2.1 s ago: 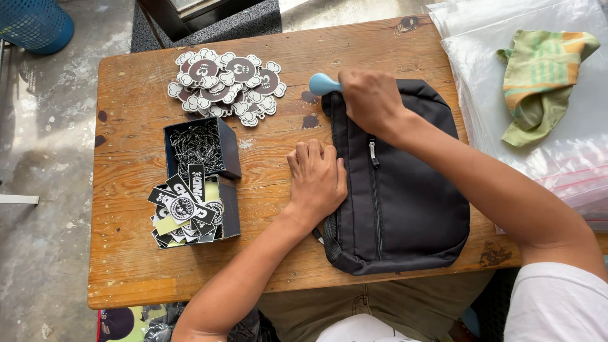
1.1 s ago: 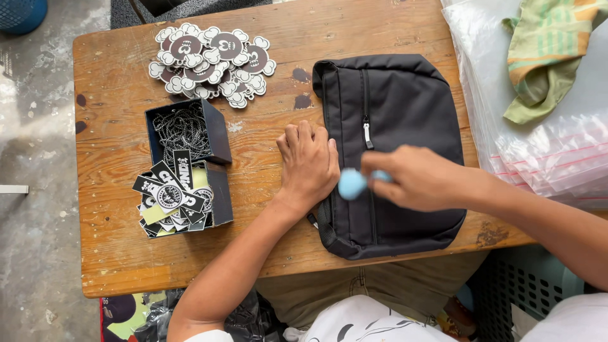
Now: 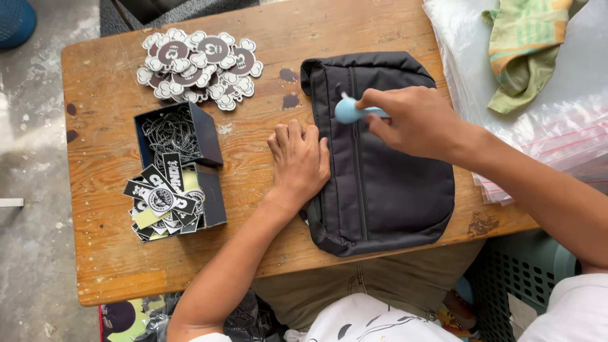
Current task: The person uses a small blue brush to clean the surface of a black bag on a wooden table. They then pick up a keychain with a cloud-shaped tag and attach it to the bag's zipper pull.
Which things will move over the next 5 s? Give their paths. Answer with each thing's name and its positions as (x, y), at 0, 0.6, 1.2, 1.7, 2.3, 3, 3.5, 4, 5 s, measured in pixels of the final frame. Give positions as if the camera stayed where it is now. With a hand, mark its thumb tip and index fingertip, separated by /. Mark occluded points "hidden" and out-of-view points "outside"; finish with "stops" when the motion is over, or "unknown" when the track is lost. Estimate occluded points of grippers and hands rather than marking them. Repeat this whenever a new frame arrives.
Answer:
small blue brush: (368, 111) (361, 68) (470, 123) (446, 231) (434, 215) (409, 139) (422, 79) (380, 67) (393, 241)
left hand: (325, 141)/(312, 148) (352, 158)/(360, 141) (352, 156)/(363, 144) (351, 155)/(363, 145) (349, 156)/(359, 145) (347, 156)/(358, 144) (348, 157)/(359, 145) (348, 156)/(356, 139) (321, 138)/(323, 117)
right hand: (370, 118)/(362, 108) (361, 75)/(354, 68) (467, 133)/(462, 127) (451, 235)/(437, 233) (436, 223)/(424, 218) (409, 152)/(401, 139) (417, 90)/(411, 75) (379, 76)/(372, 65) (398, 245)/(386, 242)

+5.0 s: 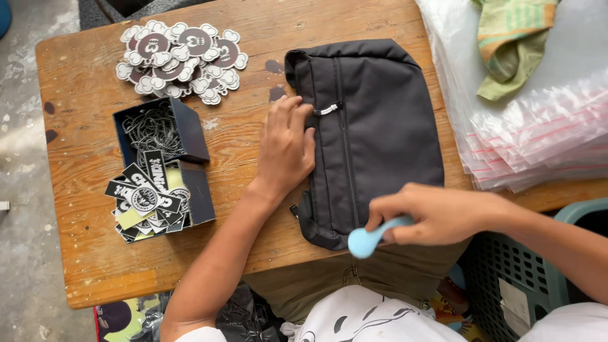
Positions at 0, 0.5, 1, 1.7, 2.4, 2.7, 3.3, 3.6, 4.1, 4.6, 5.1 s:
small blue brush: (383, 231) (468, 133) (434, 129) (313, 132) (396, 102) (504, 89) (533, 72) (546, 86) stops
black zippered bag: (368, 143) (363, 148) (364, 142) (371, 137) (356, 144) (346, 148) stops
thin black and white tag cord: hidden hidden hidden hidden hidden hidden hidden hidden hidden (120, 115) outside
left hand: (309, 129)/(311, 108) (350, 165)/(354, 139) (335, 157)/(344, 136) (250, 123)/(257, 118) (356, 176)/(365, 156) (361, 187)/(372, 167) (248, 216)/(250, 196) (162, 223)/(103, 200) (113, 146)/(67, 108) (111, 130)/(105, 99) (102, 116)/(98, 88)
right hand: (389, 235)/(378, 232) (490, 148)/(485, 140) (442, 146)/(439, 130) (316, 148)/(323, 134) (402, 122)/(402, 118) (514, 111)/(517, 100) (516, 79)/(526, 56) (314, 120)/(310, 102) (137, 119)/(126, 102) (115, 96)/(110, 92) outside

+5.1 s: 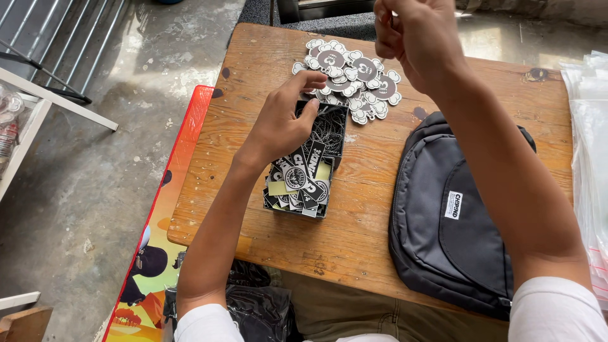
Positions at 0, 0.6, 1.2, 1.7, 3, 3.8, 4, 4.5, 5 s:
brown and white cloud-shaped tag: (364, 68) (369, 63) (480, 174) (511, 222) (506, 248) (504, 245) (500, 247) (489, 245) (478, 261)
thin black and white tag cord: (394, 24) hidden hidden (552, 278) (563, 260) (549, 273) (539, 266) (548, 262) (525, 273)
left hand: (316, 102)/(325, 81) (342, 114)/(356, 96) (508, 185)/(498, 167) (542, 222)/(545, 196) (535, 248)/(556, 223) (526, 245)/(552, 218) (523, 245)/(549, 219) (514, 245)/(543, 231) (493, 264)/(542, 246)
right hand: (381, 7)/(389, 23) (361, 81)/(376, 55) (519, 185)/(514, 185) (570, 236)/(560, 226) (542, 251)/(539, 244) (549, 254)/(539, 243) (536, 249)/(531, 240) (583, 267)/(574, 269) (551, 276)/(547, 276)

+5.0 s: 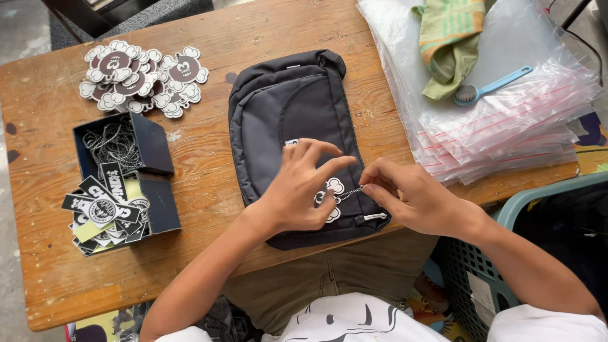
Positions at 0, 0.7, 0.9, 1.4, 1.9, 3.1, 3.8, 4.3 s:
brown and white cloud-shaped tag: (321, 199) (332, 192) (333, 193) (332, 193) (325, 190) (318, 183) stops
thin black and white tag cord: (351, 193) (354, 182) (359, 180) (357, 177) (377, 177) (388, 185) (381, 189) (387, 189)
left hand: (328, 198)/(353, 162) (362, 192)/(359, 176) (358, 185)/(352, 187) (363, 184)/(363, 157) (376, 176)/(378, 175) (381, 187)/(388, 189) (374, 188)/(381, 191) (379, 193)/(387, 194)
right hand: (368, 185)/(366, 187) (367, 182)/(360, 177) (369, 179)/(363, 174) (376, 175)/(370, 174) (367, 226)/(373, 206) (396, 186)/(387, 171) (400, 182)/(396, 176) (398, 183)/(394, 178)

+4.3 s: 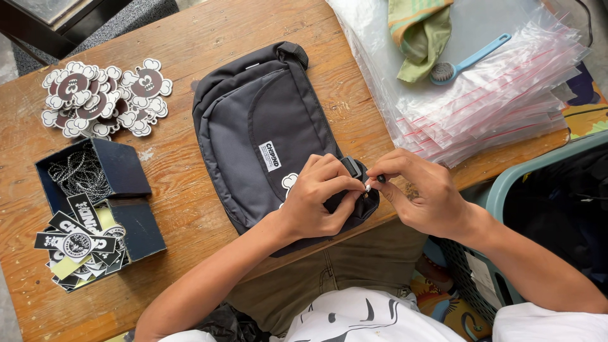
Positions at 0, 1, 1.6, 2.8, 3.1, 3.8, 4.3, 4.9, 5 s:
thin black and white tag cord: (363, 186) (360, 183) (343, 193) (351, 183) (351, 184) (359, 187) (338, 179) stops
left hand: (357, 191)/(364, 191) (356, 188)/(362, 190) (358, 186)/(355, 186) (352, 178)/(352, 185) (354, 182)/(354, 187) (353, 188)/(357, 191) (349, 179)/(356, 181) (352, 183)/(361, 181) (352, 183)/(357, 177)

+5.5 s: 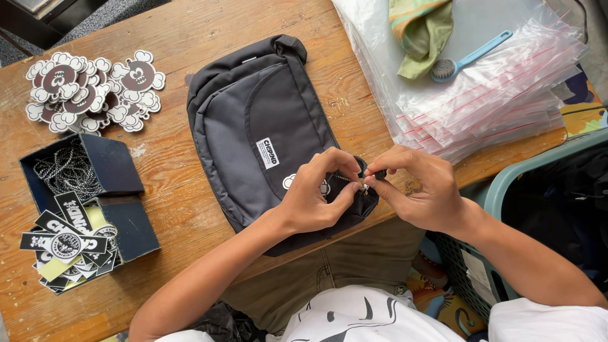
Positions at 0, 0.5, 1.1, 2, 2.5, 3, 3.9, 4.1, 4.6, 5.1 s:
thin black and white tag cord: (342, 177) (340, 181) (343, 184) (359, 179) (356, 178) (358, 177) (354, 178) (351, 179) (337, 176) (338, 174)
left hand: (353, 184)/(359, 172) (351, 182)/(353, 177) (356, 182)/(357, 182) (356, 182)/(360, 181) (355, 179)/(357, 183) (358, 183)/(363, 187) (354, 186)/(356, 186) (354, 187)/(356, 188) (359, 182)/(355, 181) (359, 184)/(360, 180)
right hand: (366, 176)/(370, 172) (367, 176)/(370, 172) (363, 174)/(364, 170) (362, 175)/(364, 170) (362, 174)/(364, 169) (363, 171)/(364, 167) (359, 173)/(360, 171) (356, 177)/(357, 171) (352, 178)/(351, 156) (369, 187)/(369, 187)

